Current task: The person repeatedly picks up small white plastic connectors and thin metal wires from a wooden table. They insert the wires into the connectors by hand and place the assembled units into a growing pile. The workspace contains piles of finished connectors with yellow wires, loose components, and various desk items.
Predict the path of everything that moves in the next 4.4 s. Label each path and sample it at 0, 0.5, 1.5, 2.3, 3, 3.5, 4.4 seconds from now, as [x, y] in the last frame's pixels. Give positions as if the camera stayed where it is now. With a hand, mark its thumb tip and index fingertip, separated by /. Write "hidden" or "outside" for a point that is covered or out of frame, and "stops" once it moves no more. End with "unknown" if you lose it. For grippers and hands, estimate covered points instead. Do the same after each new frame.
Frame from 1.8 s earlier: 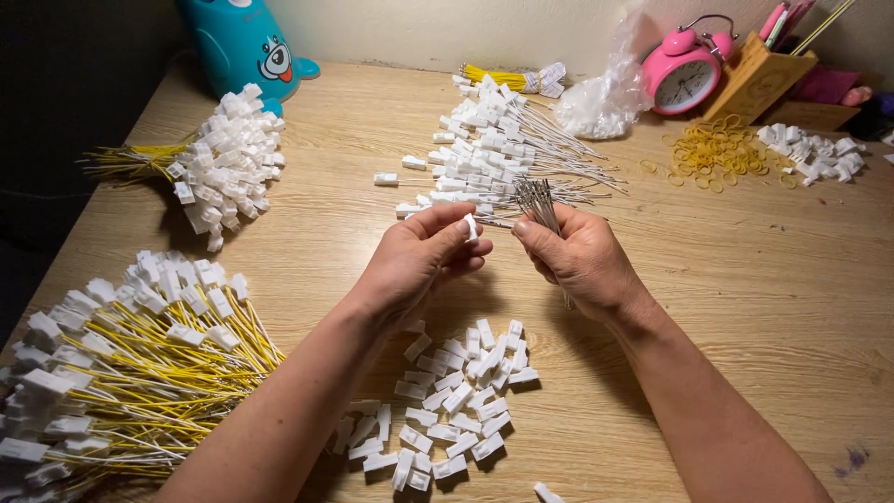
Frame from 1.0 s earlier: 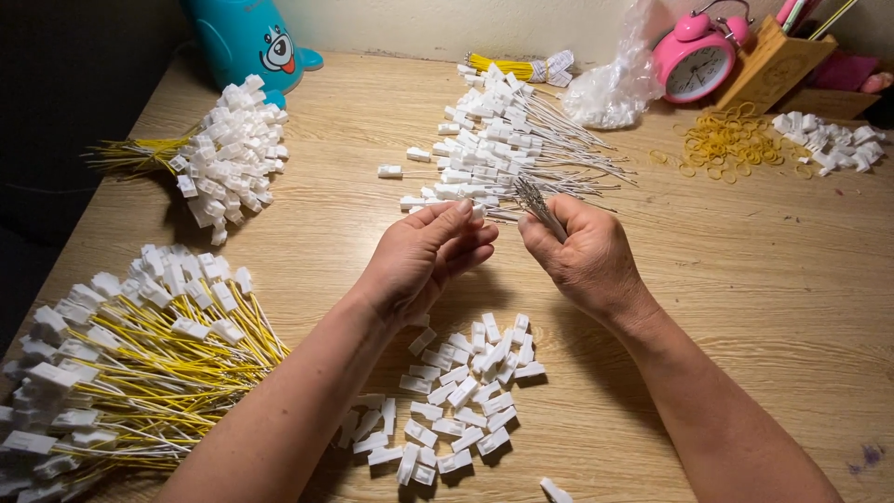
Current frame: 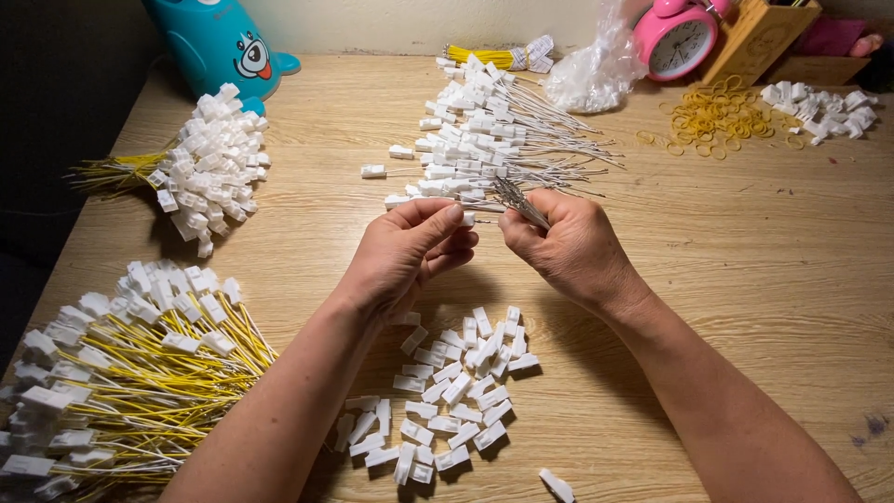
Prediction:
bundle of thin metal-tipped wires: [524, 207] [525, 205] [514, 211] [519, 193] [531, 190] [523, 196] [521, 203]
small white plastic connector: [467, 219] [467, 219] [477, 225] [422, 211] [449, 223] stops
small white plastic connector: hidden hidden hidden hidden hidden [443, 200] [460, 211]
left hand: [459, 206]/[459, 207] [456, 202]/[462, 208] [467, 212]/[468, 212] [451, 219]/[444, 193] [414, 301]/[412, 292] [452, 204]/[460, 176] [451, 189]/[453, 202]
right hand: [511, 218]/[522, 238] [508, 223]/[517, 234] [503, 220]/[510, 231] [511, 204]/[523, 216] [509, 183]/[509, 206] [494, 212]/[499, 228] [506, 216]/[511, 225]

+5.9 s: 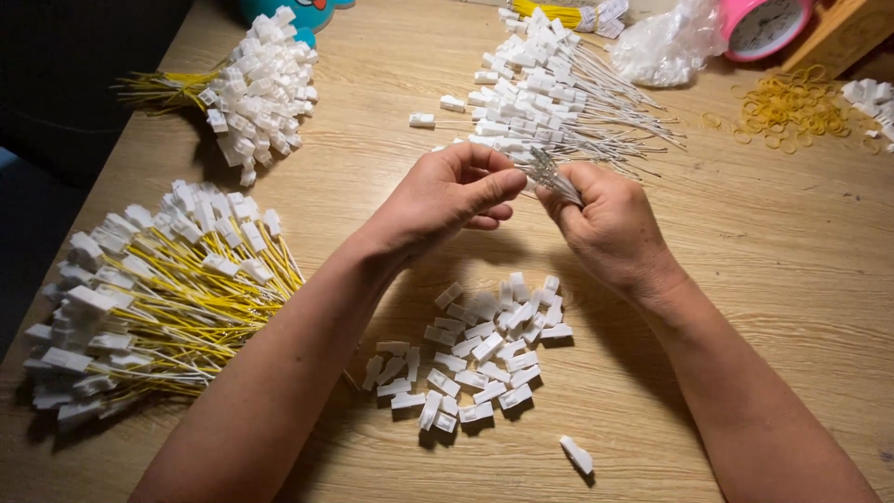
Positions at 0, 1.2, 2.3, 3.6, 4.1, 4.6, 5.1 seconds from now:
bundle of thin metal-tipped wires: [555, 179] [560, 181] [586, 161] [568, 179] [562, 182] [563, 176] [701, 115]
small white plastic connector: hidden [488, 211] [504, 177] [513, 187] [523, 192] [523, 189] hidden
left hand: [526, 174]/[507, 172] [483, 216]/[488, 208] [509, 191]/[505, 168] [502, 190]/[513, 173] [513, 192]/[524, 175] [512, 188]/[521, 171] [513, 210]/[526, 186]
right hand: [550, 192]/[549, 196] [544, 179]/[554, 208] [560, 170]/[566, 190] [552, 190]/[559, 201] [548, 192]/[553, 195] [550, 184]/[548, 200] [664, 123]/[634, 128]

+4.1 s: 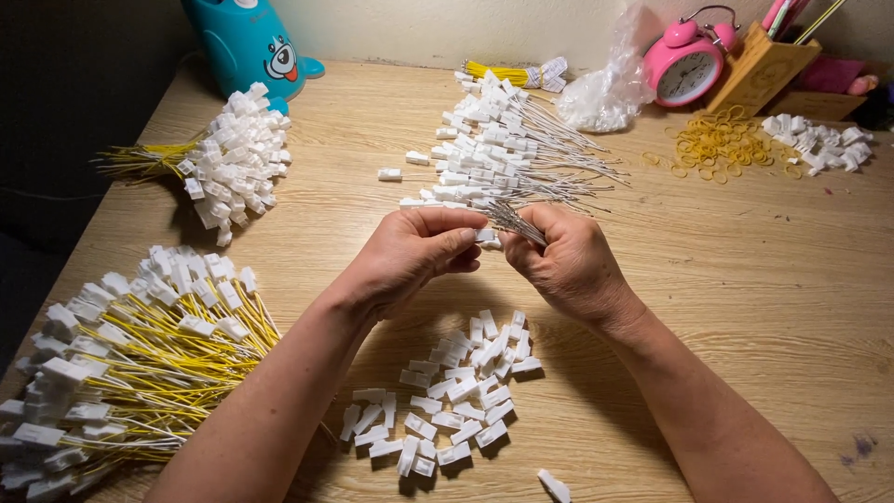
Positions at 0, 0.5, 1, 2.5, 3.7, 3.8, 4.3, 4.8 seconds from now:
bundle of thin metal-tipped wires: [518, 224] [518, 218] [624, 164] [545, 201] [535, 212] [526, 219] [522, 224] [653, 144]
small white plastic connector: hidden hidden hidden [473, 207] [486, 224] [487, 226] [494, 232] [460, 228]
left hand: [475, 235]/[484, 219] [474, 232]/[482, 216] [477, 251]/[487, 229] [463, 214]/[473, 198] [476, 224]/[484, 207] [479, 224]/[487, 208] [487, 233]/[491, 218] [468, 236]/[462, 187]
right hand: [507, 234]/[512, 236] [507, 227]/[507, 241] [593, 173]/[571, 176] [516, 214]/[517, 214] [521, 231]/[529, 239] [517, 230]/[524, 239] [512, 236]/[513, 237] [622, 157]/[598, 162]

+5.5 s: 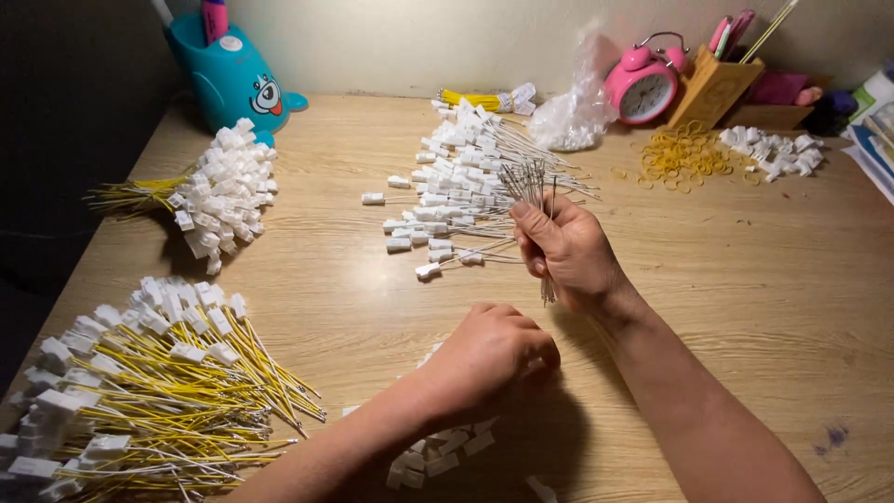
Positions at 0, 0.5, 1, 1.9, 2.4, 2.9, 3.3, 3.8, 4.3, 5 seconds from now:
bundle of thin metal-tipped wires: [532, 200] [513, 212] [513, 213] [521, 220] [506, 230] [501, 231] [605, 159] [543, 184] [536, 194] [525, 218]
small white plastic connector: hidden hidden [463, 223] [462, 238] [470, 248] [471, 250] [440, 254] [436, 264] [436, 264] hidden
left hand: [545, 369]/[545, 367] [462, 221]/[466, 215] [459, 224]/[465, 228] [454, 236]/[466, 225] [462, 245]/[469, 233] [465, 245]/[471, 233] [440, 240]/[444, 227] [483, 336]/[476, 322] [489, 342]/[489, 335] [456, 223]/[461, 226]
right hand: [516, 199]/[520, 219] [490, 226]/[505, 243] [485, 234]/[492, 231] [509, 244]/[513, 247] [493, 252]/[494, 255] [491, 250]/[492, 254] [579, 167]/[562, 175] [533, 191]/[526, 212] [527, 196]/[519, 217] [493, 229]/[496, 235]

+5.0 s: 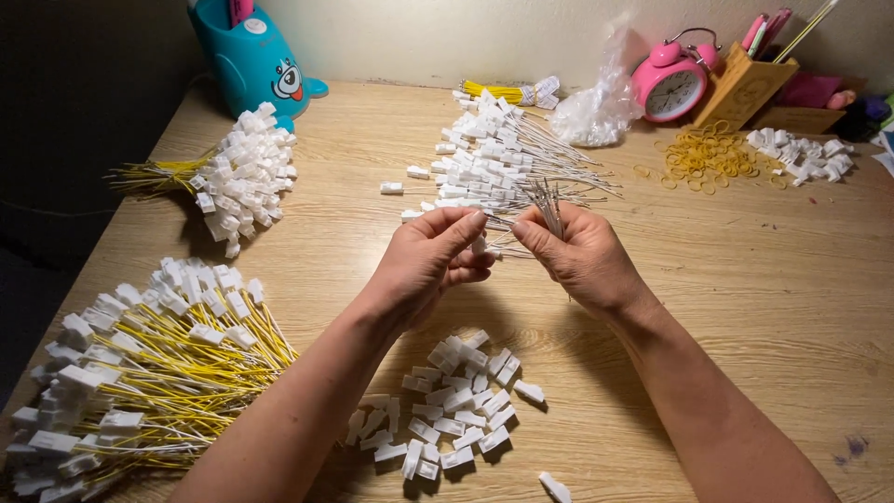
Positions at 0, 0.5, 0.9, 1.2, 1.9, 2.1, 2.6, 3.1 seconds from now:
bundle of thin metal-tipped wires: [549, 212] [554, 204] [545, 207] [543, 214] [536, 216] [533, 216] [529, 218] [522, 226]
small white plastic connector: [479, 245] [481, 244] [474, 225] [480, 230] [486, 236] [488, 236] [486, 234] [495, 239]
left hand: [479, 215]/[483, 219] [480, 222]/[485, 221] [472, 233]/[481, 209] [473, 233]/[482, 213] [478, 234]/[485, 224] [478, 234]/[485, 224] [478, 230]/[483, 221] [484, 237]/[489, 226]
right hand: [516, 222]/[518, 229] [522, 222]/[525, 221] [536, 223]/[534, 230] [532, 229]/[533, 239] [528, 233]/[530, 234] [530, 231]/[530, 233] [511, 236]/[514, 242] [510, 236]/[519, 249]

